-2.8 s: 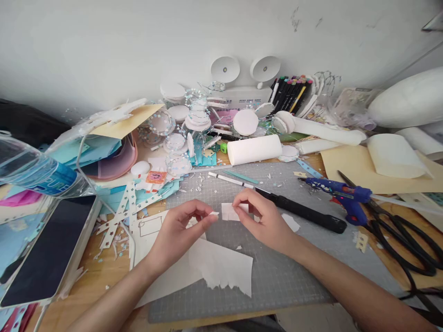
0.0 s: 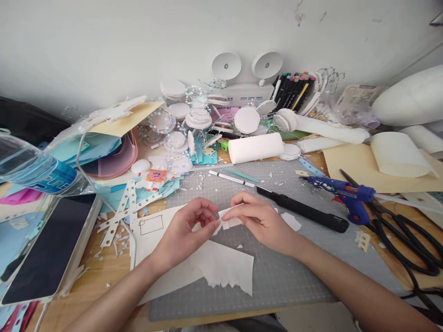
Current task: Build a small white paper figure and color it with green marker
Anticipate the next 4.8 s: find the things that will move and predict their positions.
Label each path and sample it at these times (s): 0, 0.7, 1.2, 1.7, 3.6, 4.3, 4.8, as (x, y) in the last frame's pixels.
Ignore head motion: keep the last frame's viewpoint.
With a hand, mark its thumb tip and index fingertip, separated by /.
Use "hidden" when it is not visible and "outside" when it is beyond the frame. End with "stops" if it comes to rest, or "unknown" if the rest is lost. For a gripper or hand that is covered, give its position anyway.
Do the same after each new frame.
white paper rectangle (figure body): (230, 217) (227, 218) (229, 216) (234, 207) (223, 226) stops
large white paper piece with torn edge: (224, 267) (224, 267) (224, 267) (224, 267) (239, 274) (206, 261) (233, 275)
small white paper strip: (217, 226) (214, 222) (212, 219) (218, 207) (207, 230) stops
left hand: (221, 220)/(219, 212) (220, 219)/(214, 226) (220, 219)/(218, 218) (215, 210)/(214, 218) (239, 290)/(247, 265) (158, 303)/(168, 295) (174, 248)/(182, 236)
right hand: (239, 213)/(222, 222) (234, 215)/(243, 218) (236, 212)/(246, 215) (240, 201)/(248, 202) (373, 315)/(350, 289) (229, 285)/(217, 293) (253, 274)/(252, 281)

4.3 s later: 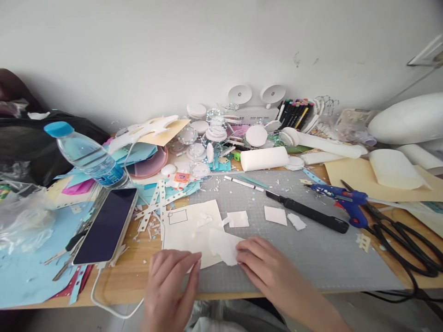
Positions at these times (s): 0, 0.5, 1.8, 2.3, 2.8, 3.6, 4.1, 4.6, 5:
large white paper piece with torn edge: (226, 245) (250, 254) (217, 190) stops
small torn white paper strip: (204, 220) (204, 220) hidden (238, 248) (241, 256) (242, 246) (243, 252) (256, 248) (256, 235)
left hand: (193, 265)/(202, 258) (199, 234)/(205, 225) (195, 224)/(197, 225) (234, 247)/(234, 259) (239, 252)/(238, 264) (234, 251)/(239, 261) (240, 247)/(240, 263) (189, 218)/(192, 219) (218, 229)/(222, 218)
right hand: (246, 263)/(236, 268) (266, 251)/(265, 258) (280, 265)/(269, 258) (251, 261)/(241, 245) (241, 247)/(251, 254) (241, 248)/(243, 254) (244, 257)/(244, 266) (254, 250)/(254, 258) (254, 238)/(260, 245)

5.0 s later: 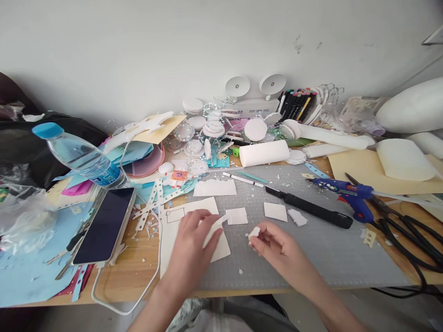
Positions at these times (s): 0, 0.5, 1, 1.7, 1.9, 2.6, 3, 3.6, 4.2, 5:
blue hot glue gun: (354, 194) (354, 194) (354, 194) (354, 194) (354, 194) (354, 194) (354, 194) (399, 208) (288, 226) (286, 226)
small torn white paper strip: (254, 233) (266, 234) (255, 228) (252, 227) (252, 227) (257, 228) hidden hidden hidden hidden
left hand: (215, 227)/(219, 216) (234, 223)/(239, 210) (234, 230)/(243, 219) (250, 257)/(254, 238) (252, 258)/(254, 238) (248, 236)/(255, 227) (249, 229)/(254, 234) (241, 257)/(251, 255) (239, 253)/(247, 252) (236, 255)/(246, 254)
right hand: (251, 237)/(258, 243) (267, 234)/(268, 238) (254, 222)/(259, 234) (247, 220)/(256, 231) (247, 218)/(254, 229) unknown

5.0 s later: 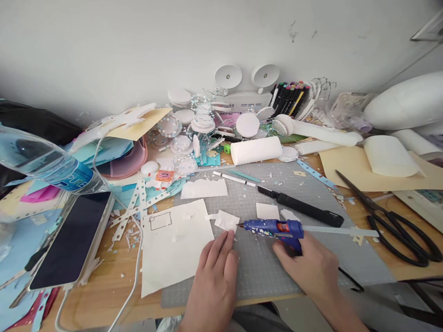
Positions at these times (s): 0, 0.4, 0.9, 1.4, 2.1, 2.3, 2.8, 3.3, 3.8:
blue hot glue gun: (279, 231) (280, 230) (279, 232) (279, 234) (290, 231) (363, 202) (344, 192) stops
small torn white paper strip: hidden hidden hidden hidden hidden hidden (214, 251) (253, 284) (245, 282)
left hand: (227, 264)/(237, 261) (228, 264)/(237, 263) (227, 264)/(237, 262) (228, 264)/(238, 264) (228, 263)/(239, 263) (224, 265)/(237, 266) (207, 244)/(215, 254) (250, 269)/(248, 282) (257, 297)/(252, 284)
right hand: (282, 236)/(287, 237) (282, 236)/(289, 238) (282, 236)/(289, 241) (283, 239)/(291, 244) (284, 234)/(293, 234) (341, 206)/(354, 204) (344, 205)/(351, 202) (295, 304)/(285, 282) (246, 279)/(244, 282)

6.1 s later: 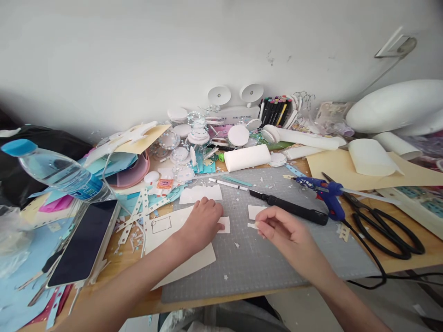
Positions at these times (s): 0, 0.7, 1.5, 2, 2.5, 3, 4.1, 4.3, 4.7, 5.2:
white paper rectangle (figure body): (222, 225) (209, 225) (210, 230) (211, 229) (208, 229) (207, 231) (208, 225) (213, 229) (226, 241) (229, 238)
small white paper strip: (202, 230) (195, 242) (194, 246) (195, 245) (190, 246) (189, 246) hidden hidden (212, 248) hidden
small torn white paper strip: (253, 226) (217, 213) (219, 222) (219, 221) (217, 221) (216, 223) (221, 219) (228, 225) (242, 237) (242, 237)
ragged white paper scrap: (279, 218) (279, 218) (279, 218) (279, 218) (279, 218) (279, 218) (279, 218) (279, 218) (277, 220) (256, 232)
left hand: (221, 225)/(222, 220) (212, 224)/(214, 222) (211, 225)/(214, 231) (213, 224)/(215, 230) (213, 221)/(211, 231) (212, 222)/(210, 231) (210, 217)/(212, 224) (217, 223)/(220, 229) (210, 229)/(213, 217) (222, 267)/(231, 247)
right hand: (258, 222)/(260, 227) (220, 208)/(227, 205) (218, 217)/(231, 212) (218, 216)/(232, 213) (217, 215)/(231, 214) (215, 219)/(225, 216) (266, 216)/(264, 211) (305, 229)/(304, 224) (280, 227)/(281, 223) (265, 238)/(264, 231)

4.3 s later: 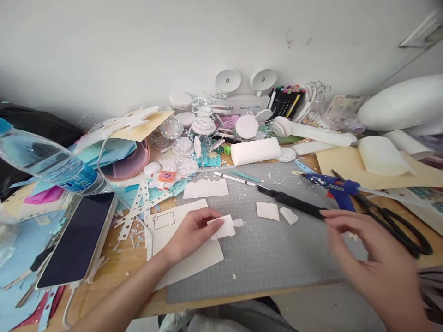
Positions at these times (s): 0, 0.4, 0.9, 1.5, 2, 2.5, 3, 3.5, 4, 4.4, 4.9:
white paper rectangle (figure body): (222, 227) (237, 240) (239, 237) (234, 240) (235, 243) (242, 244) (247, 250) (230, 253) (177, 233) (219, 216) (213, 213)
plain white paper rectangle: (268, 211) (268, 211) (268, 211) (268, 211) (268, 211) (268, 211) (268, 211) (268, 211) (268, 211) (266, 214) (225, 218)
small white paper strip: hidden (222, 247) hidden hidden (224, 249) (226, 254) (229, 262) (207, 264) hidden hidden hidden
small torn white paper strip: (238, 223) (254, 236) (254, 236) hidden hidden hidden hidden hidden (198, 227) (237, 213) hidden
ragged white paper scrap: (289, 216) (287, 218) (268, 231) hidden hidden hidden hidden hidden hidden hidden hidden
left hand: (227, 220)/(228, 226) (219, 227)/(222, 214) (232, 268)/(240, 246) (224, 260)/(234, 249) (232, 245)/(231, 241) (226, 248)/(241, 245) (197, 225)/(203, 220) (232, 255)/(235, 258) (176, 230)/(177, 236) (220, 214)/(216, 220) (228, 218)/(219, 221)
right hand: (324, 230)/(324, 225) (291, 225)/(291, 221) (279, 238)/(279, 231) (246, 247)/(241, 248) (246, 249)/(239, 247) (255, 242)/(245, 247) (265, 245)/(252, 252) (243, 260)/(243, 258) (335, 288)/(328, 272) (266, 220)/(261, 208) (230, 230)/(224, 216)

